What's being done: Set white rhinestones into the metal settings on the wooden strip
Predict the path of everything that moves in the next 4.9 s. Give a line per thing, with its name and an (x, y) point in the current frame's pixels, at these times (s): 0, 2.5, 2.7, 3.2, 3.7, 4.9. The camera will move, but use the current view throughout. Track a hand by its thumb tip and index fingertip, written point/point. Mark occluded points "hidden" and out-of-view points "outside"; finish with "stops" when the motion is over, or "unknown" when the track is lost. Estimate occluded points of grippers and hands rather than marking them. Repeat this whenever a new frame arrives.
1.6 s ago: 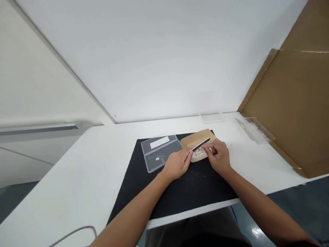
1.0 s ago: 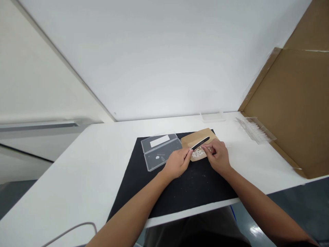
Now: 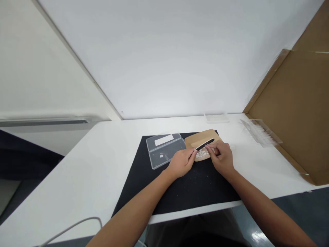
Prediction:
black nail file: (204, 145) (180, 131) (178, 131) (159, 130) (165, 130) (197, 141)
left hand: (197, 152)/(197, 157) (176, 138)/(178, 142) (174, 137)/(177, 140) (160, 133)/(165, 135) (166, 133)/(170, 136) (191, 146)/(197, 151)
right hand: (208, 146)/(210, 149) (192, 184)/(192, 184) (193, 183)/(193, 183) (222, 128)/(222, 132) (223, 128)/(224, 130) (209, 141)/(210, 145)

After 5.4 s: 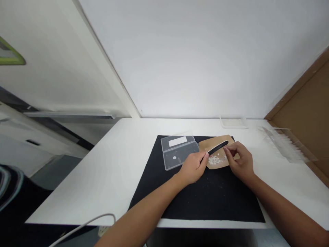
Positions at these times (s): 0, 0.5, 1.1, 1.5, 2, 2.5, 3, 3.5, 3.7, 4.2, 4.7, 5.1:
black nail file: (215, 149) (215, 149) (216, 150) (216, 150) (215, 150) (215, 151) (216, 150) (217, 148) (216, 149) (216, 150) (216, 148) (195, 140)
left hand: (209, 154)/(212, 160) (210, 155)/(211, 163) (209, 155)/(210, 163) (209, 156)/(209, 164) (209, 156)/(209, 163) (211, 157)/(212, 162) (212, 156)/(213, 163) (211, 155)/(212, 162) (211, 156)/(212, 163) (211, 157)/(212, 162) (210, 156)/(210, 160) (193, 146)/(190, 150)

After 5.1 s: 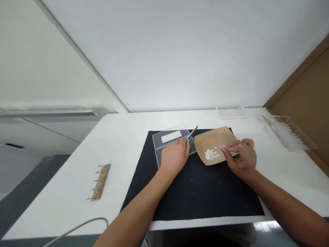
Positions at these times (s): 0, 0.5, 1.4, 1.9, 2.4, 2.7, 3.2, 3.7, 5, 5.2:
black nail file: (190, 135) (180, 145) stops
wooden strip with metal settings: (101, 183) (101, 183) (101, 183) (101, 183) (105, 183) (108, 183) (202, 181) (208, 178) stops
left hand: (188, 142)/(184, 146) (209, 164)/(210, 157) (190, 144)/(188, 133) (114, 172)/(86, 180) unknown
right hand: (222, 146)/(227, 151) (218, 150)/(221, 153) (220, 145)/(223, 148) (215, 152)/(217, 154) (217, 152)/(217, 153) (218, 158)/(218, 160) (219, 166)/(220, 172) (214, 169)/(215, 173) (210, 172)/(212, 175) (209, 176)/(210, 178)

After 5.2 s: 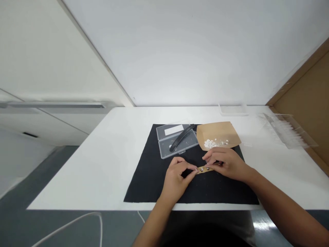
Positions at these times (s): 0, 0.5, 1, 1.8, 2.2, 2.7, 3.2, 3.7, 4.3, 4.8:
left hand: (197, 169)/(197, 169) (198, 171)/(196, 165) (200, 177)/(206, 177) (204, 184)/(202, 188) (202, 182)/(200, 187) (201, 171)/(199, 165) stops
right hand: (207, 166)/(208, 167) (206, 171)/(204, 171) (202, 182)/(202, 171) (208, 196)/(203, 182) (206, 192)/(203, 180) (205, 176)/(202, 168) (203, 173)/(200, 167) stops

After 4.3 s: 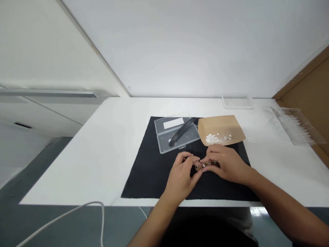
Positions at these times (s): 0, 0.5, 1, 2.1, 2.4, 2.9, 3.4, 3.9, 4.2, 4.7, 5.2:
left hand: (202, 168)/(201, 160) (201, 168)/(200, 161) (198, 165)/(198, 164) (197, 166)/(190, 172) (198, 166)/(189, 172) (198, 167)/(198, 167) (198, 166)/(195, 174) (197, 166)/(197, 175) (197, 166)/(199, 170) (195, 166)/(195, 168) (195, 167)/(195, 169)
right hand: (203, 168)/(202, 164) (203, 169)/(201, 164) (204, 166)/(202, 158) (196, 169)/(196, 163) (196, 169)/(196, 164) (196, 170)/(199, 165) (203, 161)/(202, 155) (207, 158)/(203, 156) (208, 157)/(205, 156) (200, 170)/(199, 167) (197, 171)/(199, 165)

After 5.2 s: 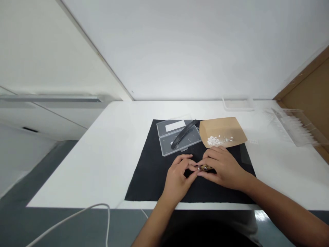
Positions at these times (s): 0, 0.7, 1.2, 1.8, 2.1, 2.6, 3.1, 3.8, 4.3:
left hand: (198, 169)/(197, 171) (198, 169)/(197, 171) (198, 169)/(197, 171) (199, 169)/(200, 171) (200, 170)/(199, 177) (199, 168)/(197, 177) (199, 169)/(200, 173) (191, 164)/(188, 161) (197, 174)/(198, 175)
right hand: (199, 173)/(201, 167) (199, 173)/(200, 168) (199, 173)/(200, 168) (200, 176)/(201, 163) (209, 164)/(208, 156) (211, 161)/(212, 157) (214, 154)/(214, 152) (233, 145)/(236, 144) (232, 145)/(233, 145)

